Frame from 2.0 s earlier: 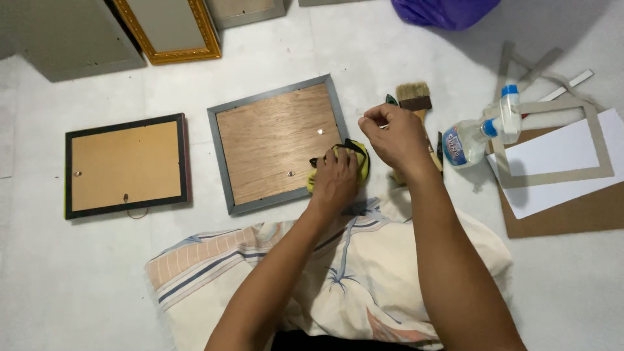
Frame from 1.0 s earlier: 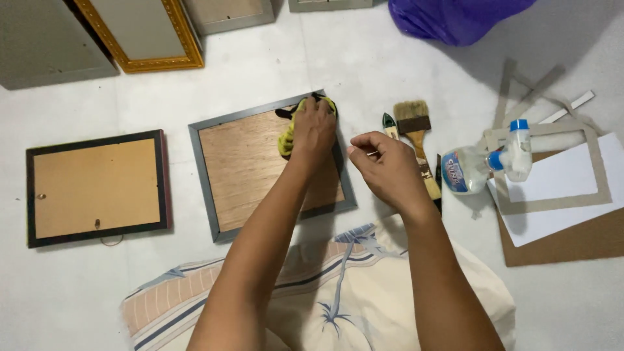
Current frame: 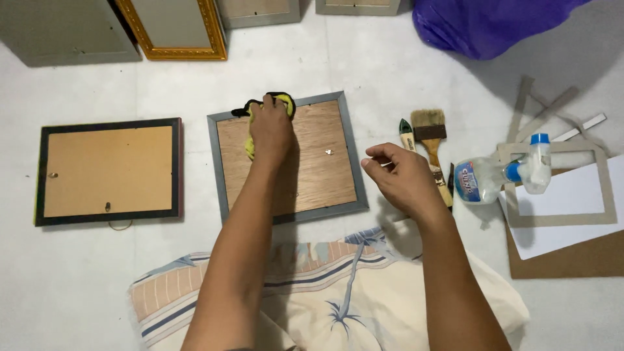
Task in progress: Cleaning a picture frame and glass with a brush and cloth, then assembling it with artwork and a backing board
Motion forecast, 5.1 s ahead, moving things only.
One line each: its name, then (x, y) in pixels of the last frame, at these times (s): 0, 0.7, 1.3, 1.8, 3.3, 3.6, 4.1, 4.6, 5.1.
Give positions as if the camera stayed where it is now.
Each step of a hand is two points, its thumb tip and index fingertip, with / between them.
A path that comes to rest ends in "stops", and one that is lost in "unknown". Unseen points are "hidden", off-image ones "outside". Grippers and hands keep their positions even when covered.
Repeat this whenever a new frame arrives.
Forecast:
yellow cloth with black trim: (261, 117) (209, 128) (219, 190) (217, 225) (404, 213) stops
wide brush with green-tipped handle: (409, 142) (409, 142) (409, 142) (409, 142) (409, 142) (409, 142) (409, 142) (429, 164) (430, 151)
left hand: (283, 118)/(278, 106) (215, 146)/(222, 125) (223, 211)/(227, 189) (252, 221)/(246, 215) (246, 203)/(207, 178) (255, 203)/(216, 179) (258, 200)/(220, 173) (256, 197)/(215, 174) (261, 205)/(217, 174)
right hand: (367, 165)/(369, 157) (362, 170)/(366, 160) (368, 169)/(373, 157) (369, 171)/(373, 159) (393, 195)/(407, 180) (421, 166)/(435, 153) (424, 120)/(437, 118) (415, 158)/(432, 150) (420, 145)/(430, 134)

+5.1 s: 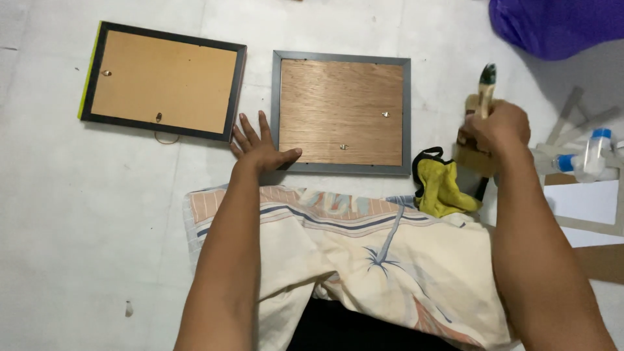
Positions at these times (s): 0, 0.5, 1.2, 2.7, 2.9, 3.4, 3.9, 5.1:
wide brush with green-tipped handle: (479, 132) (443, 107) (448, 102) (285, 50) (293, 64) (386, 97) (403, 139) (297, 66)
right hand: (470, 124)/(480, 117) (438, 107)/(441, 105) (447, 105)/(449, 108) (300, 49)/(304, 45) (311, 64)/(311, 63) (403, 99)/(403, 93) (410, 145)/(410, 136) (309, 69)/(307, 70)

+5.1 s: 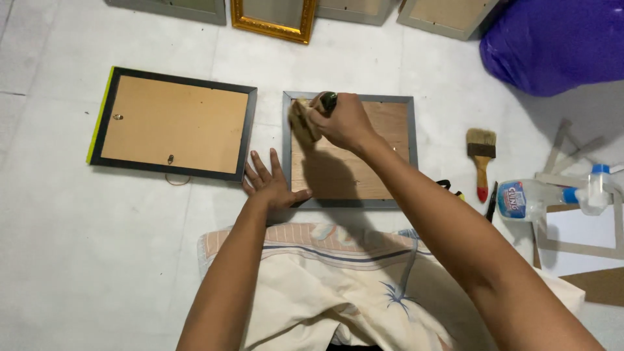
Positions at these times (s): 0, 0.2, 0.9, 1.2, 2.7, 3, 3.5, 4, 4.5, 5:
silver-grey picture frame with plywood back: (349, 152) (349, 152) (349, 152) (349, 152) (349, 152) (349, 152) (349, 152) (345, 146) (348, 146) (361, 133)
wide brush with green-tipped handle: (311, 117) (358, 110) (447, 151) (455, 154) stops
left hand: (312, 192)/(270, 149) (312, 192)/(271, 150) (310, 188)/(270, 146) (306, 162)/(279, 135) (348, 151)/(325, 105) (347, 151)/(321, 100) (329, 168)/(302, 141) (294, 181)/(269, 170) (314, 168)/(274, 166) (308, 155)/(279, 161)
right hand: (318, 114)/(315, 115) (363, 114)/(358, 103) (449, 183)/(437, 167) (431, 162)/(426, 142) (383, 188)/(391, 157) (381, 190)/(390, 158) (380, 183)/(386, 158) (398, 171)/(409, 163) (396, 184)/(412, 171) (433, 143)/(451, 113)

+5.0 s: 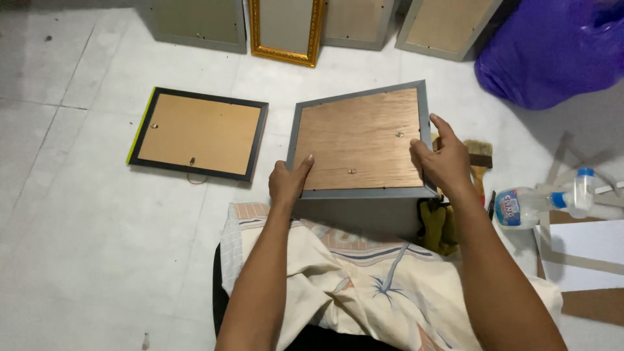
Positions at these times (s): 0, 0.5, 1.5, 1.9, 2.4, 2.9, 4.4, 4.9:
silver-grey picture frame with plywood back: (359, 141) (391, 154) (412, 254) (384, 230) (375, 193) (341, 224) (383, 196) (322, 59)
left hand: (313, 158)/(289, 167) (328, 167)/(320, 173) (325, 183)/(337, 198) (305, 164)/(330, 186) (299, 158)/(321, 163) (293, 159)/(309, 159) (272, 139)/(295, 144) (261, 128)/(251, 113)
right hand: (415, 143)/(432, 120) (453, 202)/(434, 171) (447, 314)/(402, 280) (448, 296)/(430, 270) (411, 224)/(405, 189) (379, 295)/(359, 243) (407, 244)/(410, 235) (373, 125)/(368, 124)

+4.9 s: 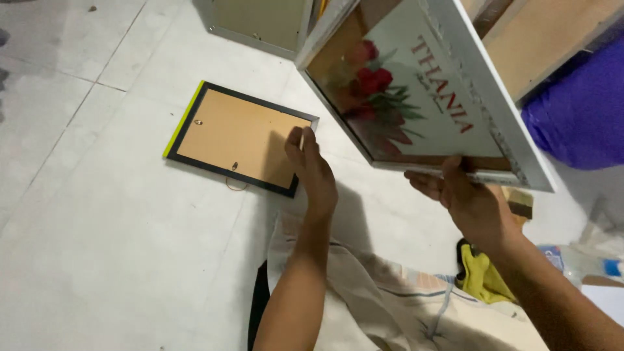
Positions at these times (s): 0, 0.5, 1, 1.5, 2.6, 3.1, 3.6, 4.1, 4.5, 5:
silver-grey picture frame with plywood back: (409, 88) outside outside outside outside (314, 40) stops
black picture frame with tan back: (242, 138) (242, 138) (242, 138) (242, 138) (242, 138) (242, 138) (223, 139) (277, 104) (427, 160) (403, 181)
left hand: (315, 144)/(307, 125) (322, 137)/(300, 114) (324, 134)/(304, 124) (323, 130)/(316, 124) (331, 139)/(329, 133) (249, 139)/(238, 163) (237, 139)/(226, 171) (279, 126)/(253, 148) (380, 162)/(372, 166) (369, 175)/(356, 180)
right hand: (448, 165)/(435, 162) (334, 45)/(338, 60) (295, 11)/(302, 27) outside/(293, 1) (297, 2)/outside (261, 96)/(275, 91) (252, 135)/(273, 119) (321, 110)/(343, 107) (455, 190)/(465, 185) (428, 209)/(434, 206)

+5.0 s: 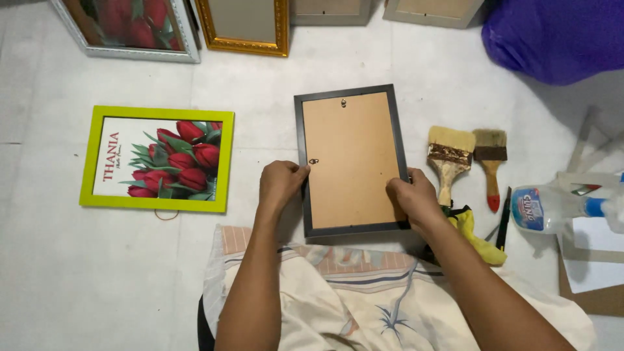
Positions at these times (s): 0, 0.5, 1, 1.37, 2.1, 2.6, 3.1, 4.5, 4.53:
black picture frame with tan back: (351, 161) (347, 168) (349, 166) (347, 166) (343, 176) (360, 208) (360, 207) (339, 187) (338, 187)
left hand: (308, 169)/(299, 175) (305, 180)/(298, 183) (312, 197)/(295, 190) (318, 187)/(297, 183) (292, 153)/(281, 165) (321, 175)/(306, 181) (306, 177)/(293, 198) (286, 168)/(261, 144) (286, 170)/(260, 146)
right hand: (386, 187)/(396, 176) (386, 200)/(397, 197) (416, 185)/(437, 168) (385, 190)/(403, 177) (421, 150)/(411, 149) (432, 165)/(435, 170) (428, 159)/(437, 177) (407, 191)/(412, 184) (409, 189)/(412, 184)

